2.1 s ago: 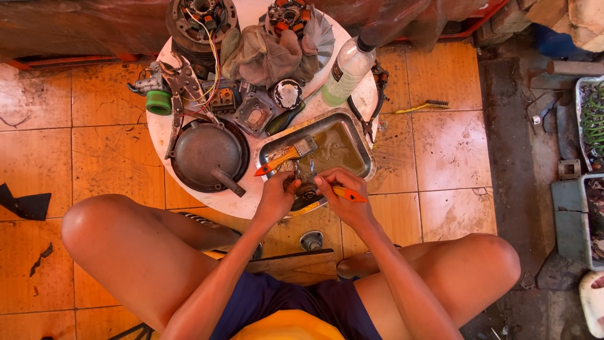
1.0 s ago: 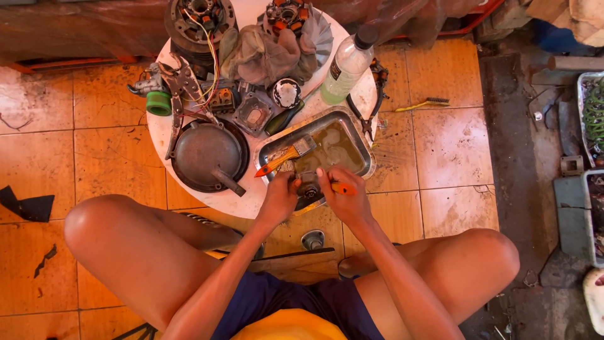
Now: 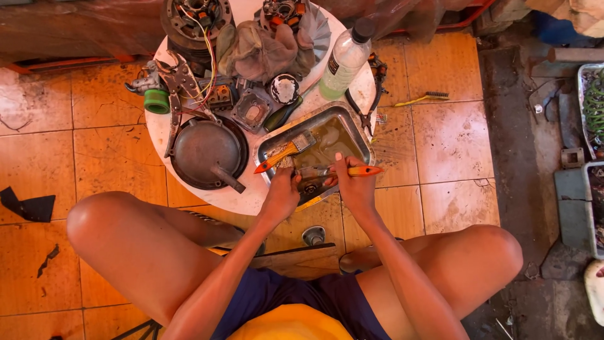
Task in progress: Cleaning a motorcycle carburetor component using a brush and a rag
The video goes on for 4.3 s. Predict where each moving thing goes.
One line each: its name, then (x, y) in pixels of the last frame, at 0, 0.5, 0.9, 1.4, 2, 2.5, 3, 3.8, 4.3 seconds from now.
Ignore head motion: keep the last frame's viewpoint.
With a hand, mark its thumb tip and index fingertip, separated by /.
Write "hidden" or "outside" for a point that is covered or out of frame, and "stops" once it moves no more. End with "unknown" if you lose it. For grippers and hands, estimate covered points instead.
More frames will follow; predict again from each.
grey metal carburetor component: (309, 184) (310, 184) (311, 181) (310, 172) (304, 168) (302, 166) (300, 163) (297, 159) (297, 165)
narrow orange-handled paintbrush: (349, 171) (353, 171) (351, 183) (351, 183) (340, 198) (330, 206) (326, 214) (338, 199) (346, 193)
left hand: (296, 177)/(294, 174) (298, 176)/(294, 173) (302, 173)/(301, 179) (301, 171)/(305, 179) (296, 169)/(304, 173) (292, 169)/(297, 170) (284, 166)/(291, 169) (289, 167)/(294, 168) (290, 171)/(291, 168)
right hand: (337, 156)/(331, 175) (341, 154)/(335, 171) (329, 166)/(327, 181) (339, 164)/(330, 180) (318, 181)/(322, 195) (309, 191)/(316, 201) (303, 204)/(308, 207) (321, 187)/(319, 191) (334, 176)/(327, 190)

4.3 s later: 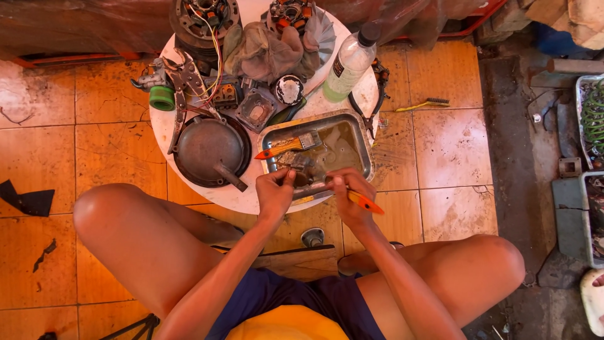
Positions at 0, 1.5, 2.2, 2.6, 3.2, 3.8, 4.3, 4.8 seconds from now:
grey metal carburetor component: (300, 165) (302, 171) (299, 164) (300, 164) (304, 174) (306, 174) (309, 178) (298, 168)
narrow orange-handled paintbrush: (349, 194) (326, 217) (321, 219) (340, 205) (353, 189) (364, 190) (372, 192) (350, 214)
right hand: (338, 177)/(330, 190) (307, 204)/(313, 207) (304, 209)/(310, 211) (326, 197)/(324, 197) (341, 173)/(334, 188) (354, 170)/(344, 188) (364, 173)/(349, 188) (331, 199)/(327, 202)

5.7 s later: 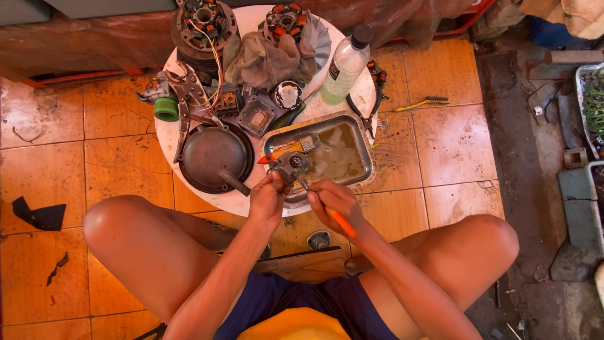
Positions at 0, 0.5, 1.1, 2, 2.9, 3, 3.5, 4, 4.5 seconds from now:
grey metal carburetor component: (292, 164) (290, 163) (287, 163) (294, 166) (302, 166) (301, 166) (303, 170) stops
narrow orange-handled paintbrush: (327, 208) (319, 214) (322, 198) (333, 215) (368, 189) (366, 189) (355, 197) (358, 182) (359, 181)
left hand: (276, 172)/(282, 174) (275, 170)/(282, 171) (278, 169)/(281, 166) (282, 176)/(284, 174) (285, 168)/(290, 166) (287, 169)/(291, 167) (292, 175)/(291, 170) (295, 179)/(294, 172) (297, 178)/(294, 170)
right hand: (310, 194)/(317, 205) (301, 202)/(305, 204) (302, 182)/(303, 196) (315, 204)/(318, 204) (363, 171)/(346, 184) (363, 173)/(344, 185) (338, 179)/(333, 194) (348, 164)/(337, 179) (348, 161)/(336, 176)

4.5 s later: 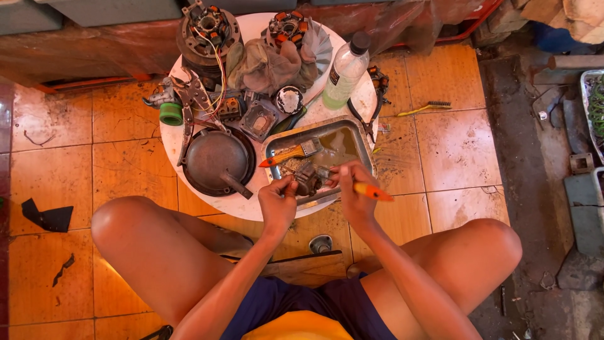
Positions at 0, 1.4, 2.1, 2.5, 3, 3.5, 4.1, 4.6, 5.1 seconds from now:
grey metal carburetor component: (306, 178) (302, 172) (300, 170) (306, 173) (301, 164) (282, 165) (232, 130) (224, 90) (212, 72)
narrow orange-handled paintbrush: (357, 187) (350, 215) (375, 191) (392, 176) (372, 176) (297, 216) (293, 207) stops
grey-brown rag: (270, 66) (270, 66) (270, 66) (270, 66) (270, 66) (270, 66) (270, 66) (264, 57) (254, 36)
left hand: (297, 183)/(294, 176) (288, 176)/(293, 177) (290, 172)/(294, 169) (295, 174)/(297, 174) (284, 169)/(287, 166) (268, 169)/(270, 164) (217, 137)/(220, 130) (215, 85)/(216, 82) (199, 75)/(202, 72)
right hand: (346, 167)/(335, 182) (339, 199)/(330, 207) (372, 171)/(351, 188) (396, 157)/(370, 174) (361, 156)/(352, 168) (310, 210)/(294, 193) (283, 134)/(285, 116) (280, 75)/(287, 63) (245, 19)/(267, 7)

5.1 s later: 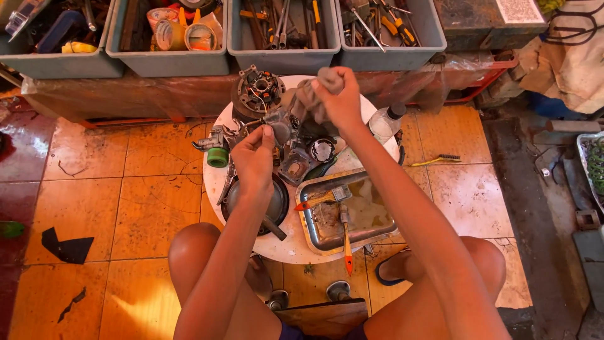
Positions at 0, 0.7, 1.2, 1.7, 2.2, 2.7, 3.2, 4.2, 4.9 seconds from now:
grey metal carburetor component: (278, 125) (292, 128) hidden hidden hidden hidden hidden hidden (320, 141)
grey-brown rag: (313, 97) (298, 81) (291, 151) (351, 139) (345, 171) (342, 167) (326, 173) (297, 151) (308, 151)
left hand: (269, 127)/(269, 124) (285, 125)/(286, 117) (302, 127)/(306, 116) (249, 119)/(242, 87) (339, 147)/(334, 141) (328, 143)/(345, 132) (310, 132)/(319, 123) (279, 159)/(289, 154) (310, 142)/(323, 138)
right hand: (309, 84)/(327, 76) (309, 99)/(305, 53) (318, 166)/(314, 116) (377, 134)/(356, 90) (368, 105)/(333, 129) (345, 144)/(342, 122) (352, 127)/(329, 137) (335, 145)/(338, 157) (333, 146)/(326, 139)

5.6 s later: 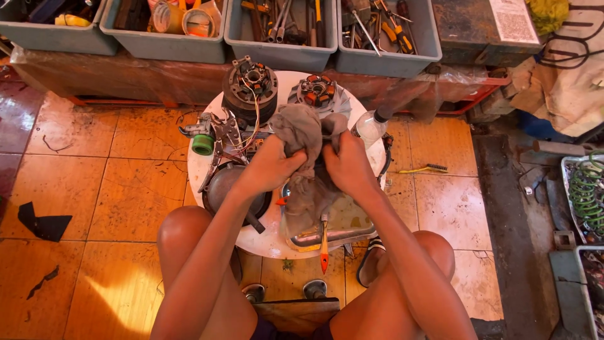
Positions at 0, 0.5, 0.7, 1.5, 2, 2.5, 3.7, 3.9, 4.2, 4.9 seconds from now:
grey metal carburetor component: hidden hidden hidden hidden (325, 147) (328, 140) (325, 137) (323, 137) (307, 120) hidden
grey-brown rag: (306, 156) (312, 153) (311, 145) (312, 153) (308, 144) (309, 139) (310, 142) (310, 144) (301, 140) (317, 152)
left hand: (303, 152)/(308, 150) (311, 147)/(307, 157) (310, 142)/(311, 147) (320, 145)/(309, 153) (305, 133)/(308, 143) (318, 134)/(311, 123) (300, 122)/(305, 115) (296, 120)/(304, 117) (287, 119)/(297, 123) (320, 133)/(319, 120)
right hand: (330, 146)/(334, 153) (336, 141)/(341, 146) (332, 139)/(338, 142) (333, 148)/(334, 146) (332, 145)/(334, 152) (330, 133)/(334, 148) (354, 112)/(348, 117) (354, 114)/(345, 117) (332, 134)/(330, 126) (328, 155)/(326, 164)

